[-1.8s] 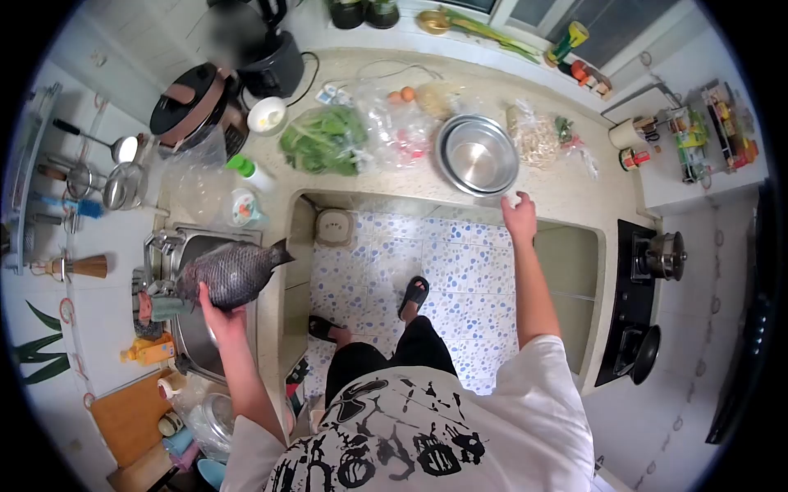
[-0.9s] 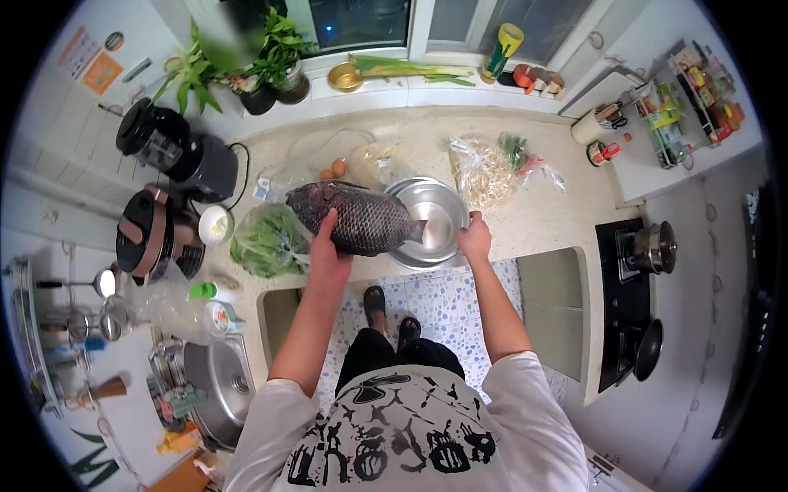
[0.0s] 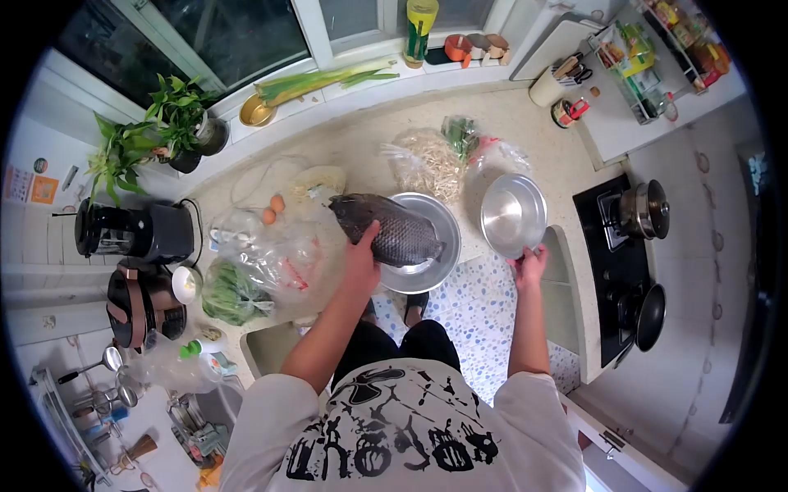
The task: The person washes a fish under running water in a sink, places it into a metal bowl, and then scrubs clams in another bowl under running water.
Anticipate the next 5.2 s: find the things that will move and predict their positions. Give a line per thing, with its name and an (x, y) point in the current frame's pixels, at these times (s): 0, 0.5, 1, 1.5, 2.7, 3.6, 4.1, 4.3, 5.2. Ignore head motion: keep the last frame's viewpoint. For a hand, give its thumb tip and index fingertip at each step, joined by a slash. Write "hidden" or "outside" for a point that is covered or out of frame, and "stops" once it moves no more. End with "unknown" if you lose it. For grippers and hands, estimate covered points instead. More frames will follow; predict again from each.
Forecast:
whole dark fish: (388, 230) (401, 236) (371, 213) (390, 232) (375, 242) stops
small steel bowl: (513, 215) (492, 193) stops
left hand: (377, 226)/(369, 216) (396, 232)/(384, 224) (374, 212)/(362, 203) (378, 224)/(372, 217) (281, 333)/(288, 321) outside outside outside outside
right hand: (525, 245)/(533, 241) (503, 219)/(513, 220) (441, 254)/(443, 246) (449, 251)/(439, 246) (382, 314)/(385, 318) (312, 438)/(314, 434) outside outside/(280, 485) outside/(285, 491)

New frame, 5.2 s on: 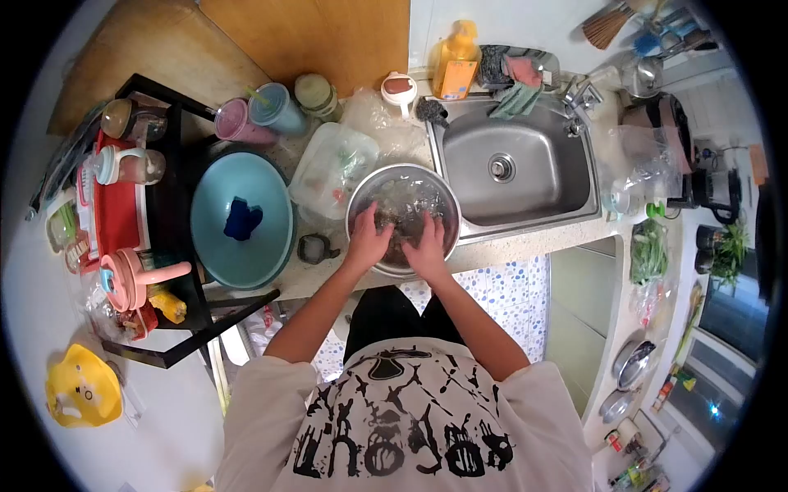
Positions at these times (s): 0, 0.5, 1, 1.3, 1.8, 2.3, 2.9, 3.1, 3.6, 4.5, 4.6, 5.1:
left hand: (389, 226)/(375, 204) (398, 198)/(400, 202) (397, 185)/(390, 184) (404, 188)/(404, 187) (387, 257)/(403, 210) (388, 226)/(398, 203) (396, 244)/(400, 204) (389, 233)/(398, 206) (406, 207)/(382, 189) (385, 244)/(375, 210) (380, 244)/(363, 210) (366, 252)/(345, 224)
right hand: (406, 243)/(429, 212) (410, 210)/(414, 203) (413, 196)/(434, 191) (408, 198)/(413, 191) (400, 260)/(406, 216) (418, 238)/(414, 210) (414, 235)/(407, 202) (422, 232)/(413, 206) (405, 246)/(416, 191) (395, 245)/(388, 196) (389, 240)/(384, 200) (406, 255)/(392, 235)

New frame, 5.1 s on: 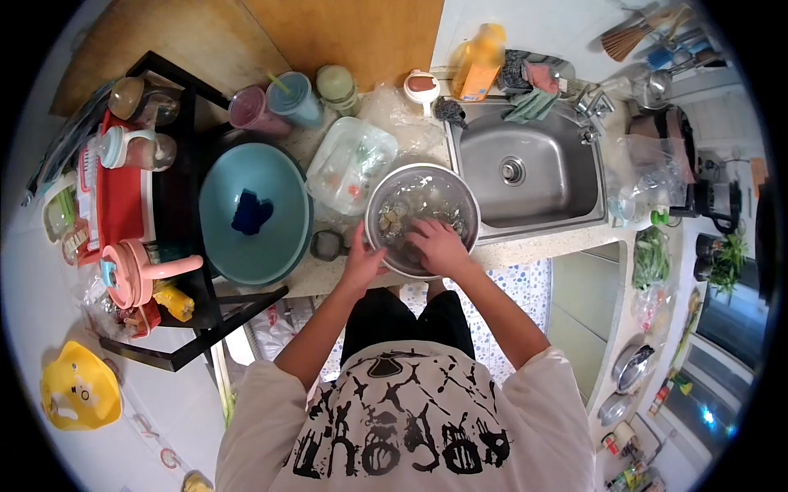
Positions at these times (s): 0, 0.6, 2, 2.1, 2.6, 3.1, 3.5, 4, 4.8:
steel bowl of clams: (422, 221) (422, 221) (423, 220) (424, 219) (423, 220) (440, 211) (481, 194) (519, 180) (537, 168)
left hand: (383, 250)/(362, 221) (390, 252)/(385, 234) (392, 256)/(398, 240) (392, 254)/(399, 240) (389, 255)/(396, 240) (403, 243)/(403, 222) (450, 224)/(446, 201) (503, 207)/(497, 187) (518, 188)/(509, 151)
right hand: (422, 254)/(409, 234) (410, 230)/(408, 201) (420, 261)/(416, 225) (412, 263)/(404, 225) (409, 237)/(416, 186) (426, 223)/(452, 169) (471, 205)/(499, 154) (508, 188)/(530, 144) (520, 168)/(551, 139)

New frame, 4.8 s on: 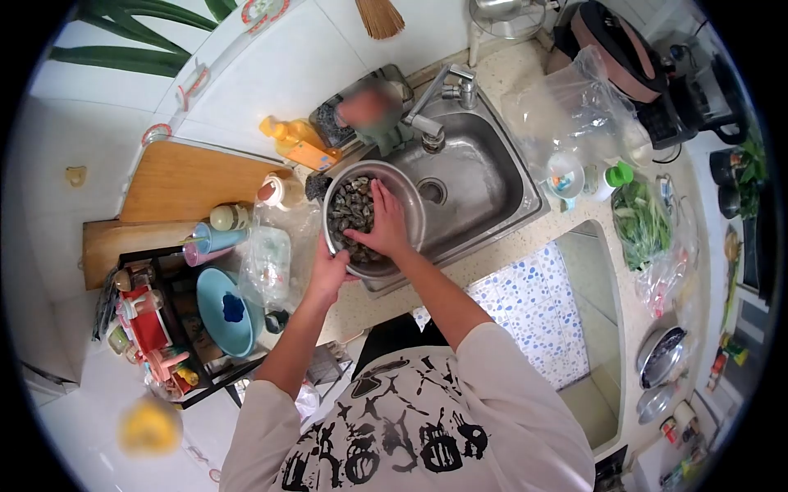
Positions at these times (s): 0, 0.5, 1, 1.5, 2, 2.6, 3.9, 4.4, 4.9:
steel bowl of clams: (374, 219) (382, 215) (387, 216) (389, 218) (408, 200) (418, 192) (428, 189) stops
left hand: (345, 256)/(331, 223) (355, 255)/(335, 211) (365, 253)/(341, 210) (363, 255)/(359, 238) (380, 235)/(378, 219) (384, 222)/(385, 207) (414, 179)/(406, 167) (422, 158)/(429, 168) (415, 185)/(415, 178)
right hand: (347, 233)/(378, 180) (352, 225)/(393, 176) (357, 226)/(396, 178) (388, 227)/(390, 187) (446, 126)/(449, 97) (446, 117)/(446, 90) (415, 189)/(437, 169) (444, 171)/(442, 172) (443, 186)/(448, 187)

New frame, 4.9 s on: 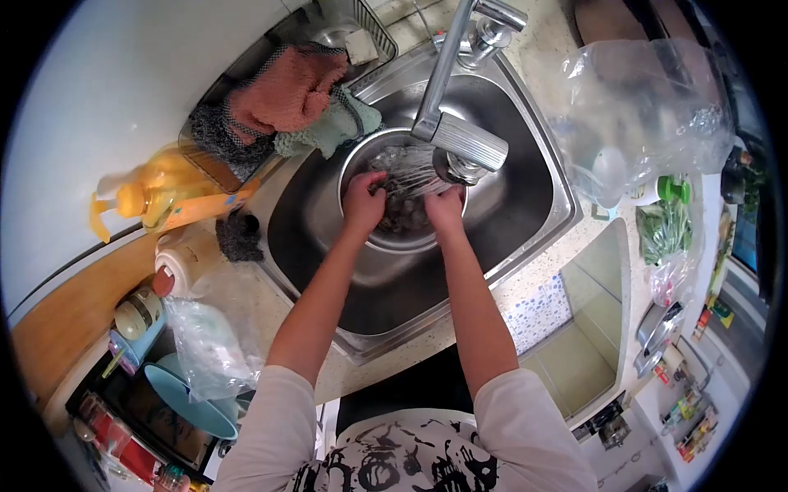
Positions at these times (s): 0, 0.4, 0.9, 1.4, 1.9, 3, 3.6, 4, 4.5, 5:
steel bowl of clams: (403, 191) (403, 191) (403, 191) (403, 191) (403, 191) (403, 191) (402, 191) (403, 190) (415, 193) (418, 194)
left hand: (382, 188)/(380, 176) (378, 165)/(383, 171) (390, 166)/(406, 166) (387, 175)/(403, 172) (378, 163)/(374, 159) (372, 203)/(367, 178) (356, 207)/(335, 181) (354, 208)/(337, 182) (377, 229)/(377, 212) (384, 233)/(389, 221)
right hand: (424, 184)/(429, 180) (419, 171)/(421, 166) (395, 175)/(406, 165) (394, 177)/(400, 162) (412, 173)/(421, 161) (397, 219)/(370, 179) (409, 237)/(389, 212) (392, 207)/(383, 179) (395, 242)/(393, 194) (387, 207)/(404, 149)

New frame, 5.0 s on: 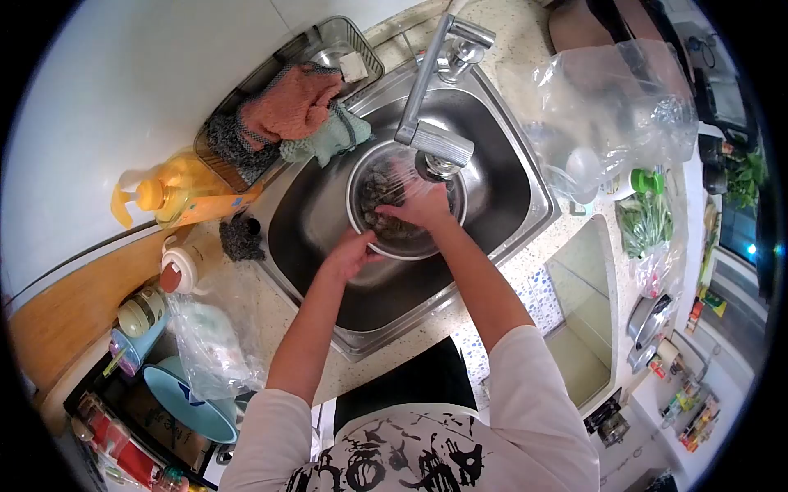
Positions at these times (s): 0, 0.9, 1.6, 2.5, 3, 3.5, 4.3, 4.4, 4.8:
steel bowl of clams: (406, 199) (409, 196) (409, 196) (378, 215) (388, 211) (389, 206) (395, 198) stops
left hand: (375, 236)/(380, 226) (387, 232)/(392, 220) (390, 231)/(390, 218) (345, 252)/(341, 240) (357, 250)/(357, 239) (357, 244)/(355, 225) (365, 235)/(359, 214) (365, 236)/(359, 215) (366, 235)/(363, 223)
right hand: (378, 211)/(392, 158) (380, 204)/(391, 160) (381, 203)/(390, 160) (428, 169)/(429, 152) (388, 199)/(388, 169) (367, 236)/(358, 208) (376, 215)/(369, 184) (385, 226)/(370, 202) (382, 228)/(359, 202)

